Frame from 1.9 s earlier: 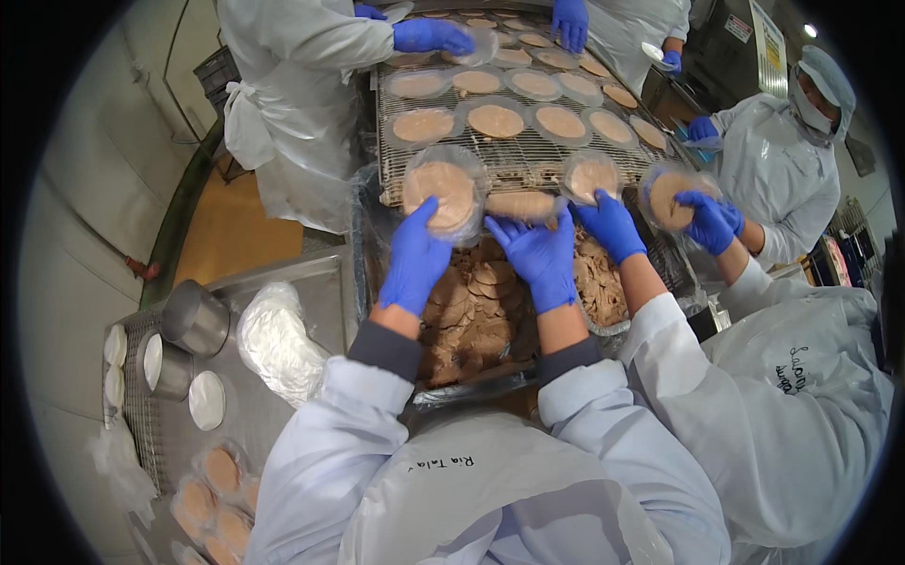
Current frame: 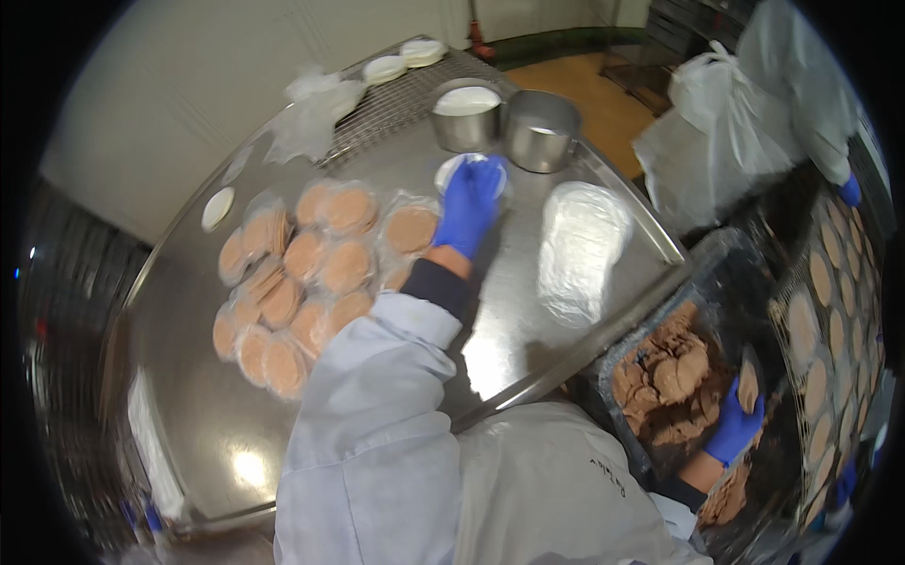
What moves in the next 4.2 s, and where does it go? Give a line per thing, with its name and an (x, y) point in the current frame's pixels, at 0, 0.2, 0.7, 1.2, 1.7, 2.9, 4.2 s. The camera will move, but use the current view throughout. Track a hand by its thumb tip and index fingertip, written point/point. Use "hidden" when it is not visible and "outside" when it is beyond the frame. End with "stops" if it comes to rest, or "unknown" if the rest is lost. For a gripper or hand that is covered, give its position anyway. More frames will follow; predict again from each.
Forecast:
meat patty on plastic film: (748, 384) (766, 381) (747, 404) (700, 333) (786, 392) hidden hidden
meat patty on plastic film: (802, 328) (802, 328) (775, 337) hidden hidden hidden hidden
meat patty on plastic film: (820, 277) (820, 277) (820, 277) (820, 277) (787, 349) hidden hidden
meat patty on plastic film: hidden hidden (833, 294) (833, 294) (833, 294) (788, 346) (745, 351)
meat patty on plastic film: hidden hidden hidden hidden (854, 347) (854, 347) (810, 419)
left hand: (492, 169)/(491, 166) (700, 252)/(696, 269) (760, 338)/(762, 322) (589, 289)/(591, 280) (762, 366)/(778, 330) (769, 332)/(773, 318) (746, 317)/(745, 322)
right hand: (760, 389)/(750, 372) (793, 406)/(788, 369) (759, 408)/(756, 384) (717, 349)/(705, 327) (783, 406)/(790, 387) (798, 426)/(800, 396) (792, 419)/(794, 399)

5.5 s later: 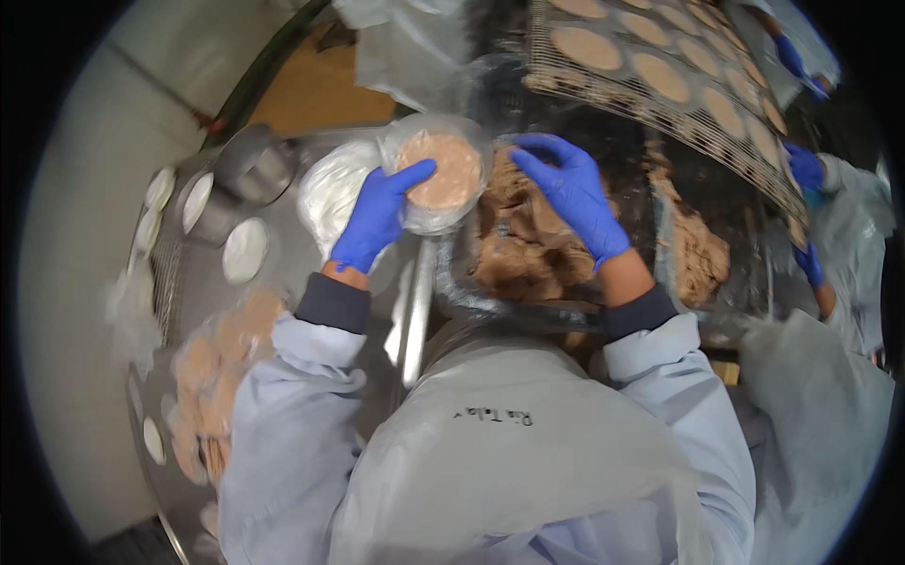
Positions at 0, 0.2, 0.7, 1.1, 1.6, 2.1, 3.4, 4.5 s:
meat patty on plastic film: (438, 171) (319, 296) hidden hidden hidden hidden hidden hidden
meat patty on plastic film: (585, 48) (585, 48) (585, 48) (614, 111) (315, 341) (315, 341) (315, 341) hidden
meat patty on plastic film: (660, 76) (660, 76) (660, 76) (618, 123) (565, 181) (685, 164) hidden hidden
meat patty on plastic film: hidden (585, 26) (585, 26) (585, 26) (585, 26) (602, 117) (320, 342) hidden
meat patty on plastic film: hidden hidden hidden hidden (592, 30) (592, 30) (592, 30) (575, 117)
meat patty on plastic film: hidden hidden hidden hidden hidden (658, 26) (658, 26) (647, 159)
left hand: (425, 163)/(434, 152) (311, 292)/(317, 273) (555, 113)/(557, 110) (596, 120)/(583, 99) (377, 257)/(373, 253) (606, 148)/(587, 114) (510, 156)/(517, 147) (547, 112)/(559, 110)
right hand: (510, 174)/(518, 155) (527, 219)/(538, 203) (687, 166)/(666, 142) (644, 178)/(626, 161) (580, 191)/(567, 180) (690, 169)/(677, 156) (674, 152)/(651, 131) (693, 162)/(655, 134)

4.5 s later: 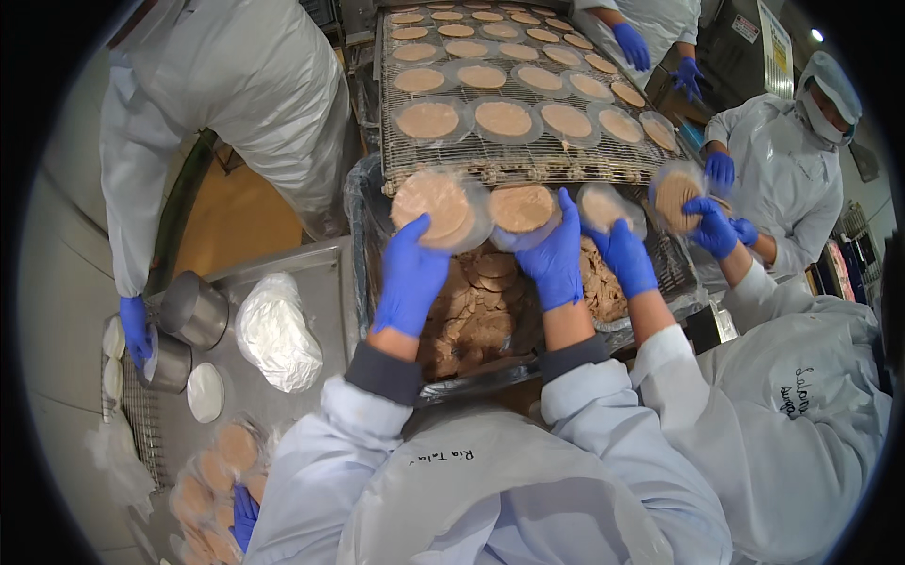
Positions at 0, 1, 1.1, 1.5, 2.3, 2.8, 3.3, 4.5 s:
meat patty on plastic film: (427, 120) (433, 185) (448, 190) (195, 402) hidden hidden hidden hidden
meat patty on plastic film: (502, 119) (525, 167) (539, 184) (480, 258) (521, 204) (505, 171) hidden hidden
meat patty on plastic film: (419, 81) (419, 81) (419, 81) (419, 81) (405, 206) hidden hidden hidden
clear round plastic sheet: hidden hidden hidden hidden hidden (282, 352) (410, 240) hidden
left hand: (411, 209)/(425, 199) (415, 180)/(440, 173) (439, 188)/(449, 178) (209, 418)/(206, 391) (445, 211)/(452, 200) (309, 365)/(308, 355) (409, 236)/(402, 217) (322, 301)/(317, 287)
right hand: (560, 194)/(519, 183) (576, 157)/(533, 170) (562, 162)/(531, 167) (509, 234)/(481, 238) (558, 185)/(518, 180) (544, 162)/(511, 151) (569, 190)/(554, 180) (521, 167)/(491, 167)

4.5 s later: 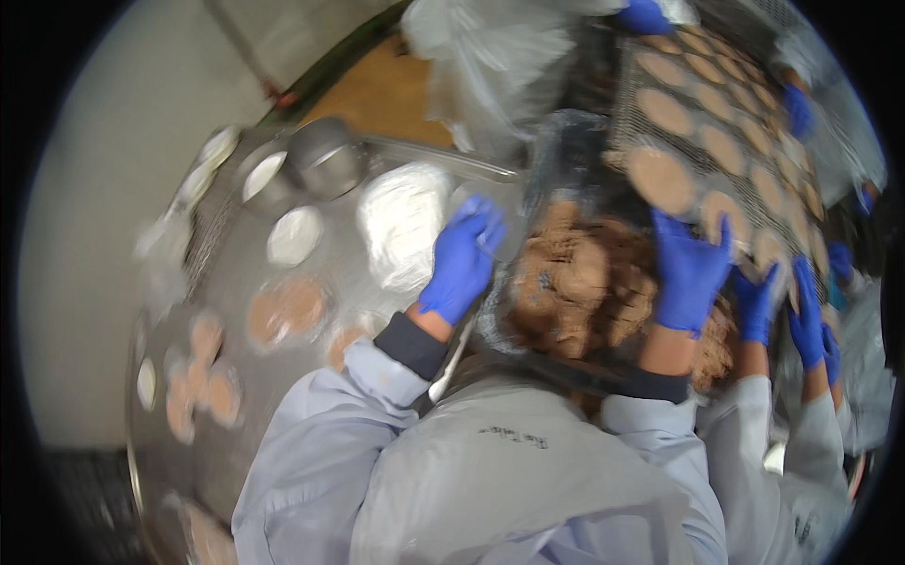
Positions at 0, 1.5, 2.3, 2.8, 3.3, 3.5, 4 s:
meat patty on plastic film: (659, 179) (571, 196) hidden hidden hidden hidden hidden
meat patty on plastic film: (723, 148) (717, 204) hidden hidden hidden hidden hidden
meat patty on plastic film: (662, 69) (662, 69) (656, 171) (394, 207) hidden hidden hidden
meat patty on plastic film: hidden (734, 163) (734, 163) (653, 252) hidden hidden hidden
meat patty on plastic film: hidden (706, 133) (706, 133) (706, 133) (706, 133) (679, 179) hidden
meat patty on plastic film: hidden (765, 178) (765, 178) (765, 178) (765, 178) (765, 178) (657, 248)
left hand: (479, 216)/(476, 199) (563, 199)/(575, 192) (630, 156)/(641, 161) (387, 241)/(379, 217) (503, 192)/(512, 183) (638, 192)/(646, 195) (456, 265)/(463, 251)
right hand: (724, 213)/(693, 193) (762, 219)/(726, 178) (784, 249)/(737, 229) (672, 259)/(662, 238) (738, 223)/(734, 204) (738, 255)/(710, 233) (705, 238)/(662, 208)

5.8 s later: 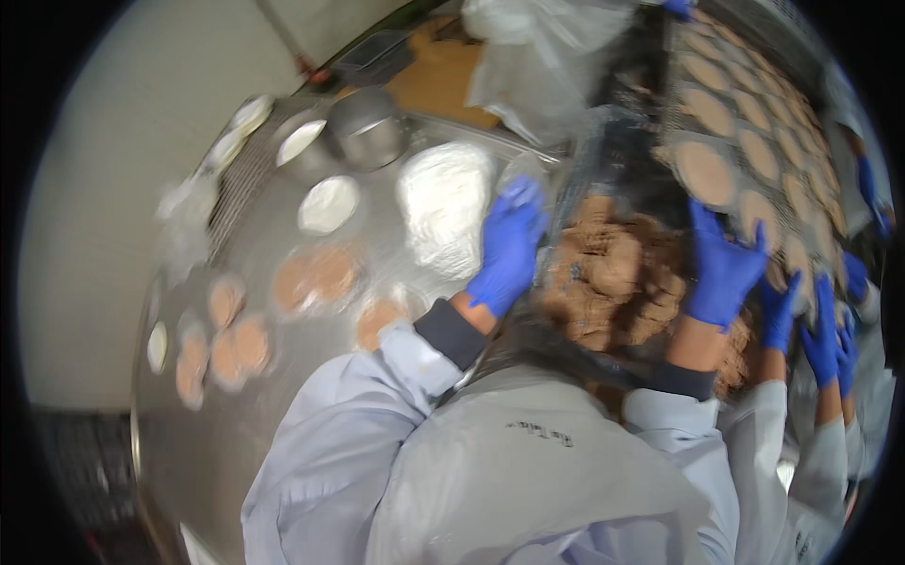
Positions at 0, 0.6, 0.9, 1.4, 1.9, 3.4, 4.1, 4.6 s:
clear round plastic sheet: (523, 181) (636, 208) hidden hidden hidden hidden hidden hidden
meat patty on plastic film: (703, 172) (634, 210) (643, 228) hidden hidden hidden hidden hidden
meat patty on plastic film: (759, 220) (759, 179) hidden hidden hidden hidden hidden hidden
meat patty on plastic film: (707, 110) (707, 110) (707, 110) (687, 191) (628, 213) hidden hidden hidden
meat patty on plastic film: (758, 153) (758, 153) (758, 153) (726, 251) (711, 142) hidden hidden hidden
meat patty on plastic film: hidden hidden hidden (797, 143) (797, 143) (797, 143) (655, 245) (765, 203)
left hand: (534, 210)/(534, 190) (622, 196)/(637, 197) (632, 193)/(651, 205) (651, 199)/(652, 185) (592, 200)/(603, 198) (452, 184)/(459, 169) (544, 245)/(564, 224) (534, 211)/(539, 210)
right hand: (757, 219)/(730, 197) (770, 204)/(757, 189) (769, 231)/(750, 202) (757, 265)/(734, 235) (674, 173)/(681, 153) (749, 213)/(747, 199) (713, 248)/(667, 218) (744, 229)/(743, 211)

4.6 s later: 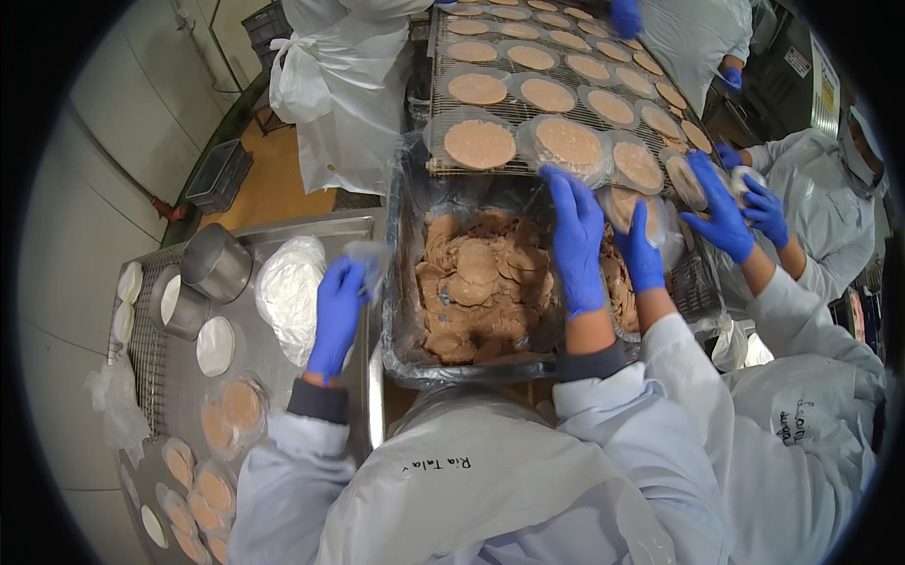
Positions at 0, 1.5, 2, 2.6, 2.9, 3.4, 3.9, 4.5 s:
meat patty on plastic film: (477, 89) (477, 89) (506, 220) hidden hidden hidden hidden hidden
meat patty on plastic film: (547, 95) (547, 95) (601, 198) hidden hidden hidden hidden hidden
meat patty on plastic film: (472, 51) (472, 51) (472, 51) (484, 168) (442, 213) (403, 240) hidden hidden
meat patty on plastic film: (530, 58) (530, 58) (530, 58) (530, 58) (534, 200) (476, 129) (481, 171) (180, 466)
meat patty on plastic film: hidden hidden (536, 91) (536, 91) (536, 91) (536, 91) (567, 183) (555, 149)
left hand: (364, 275)/(370, 271) (325, 294)/(311, 272) (475, 215)/(481, 203) (445, 163)/(466, 157) (416, 213)/(430, 199) (369, 230)/(400, 221) (464, 176)/(469, 169) (181, 464)/(174, 464)
right hand: (554, 181)/(554, 163) (564, 163)/(540, 155) (599, 184)/(591, 167) (606, 199)/(571, 189) (579, 186)/(538, 172) (475, 188)/(448, 176) (589, 164)/(561, 154) (576, 168)/(571, 137)

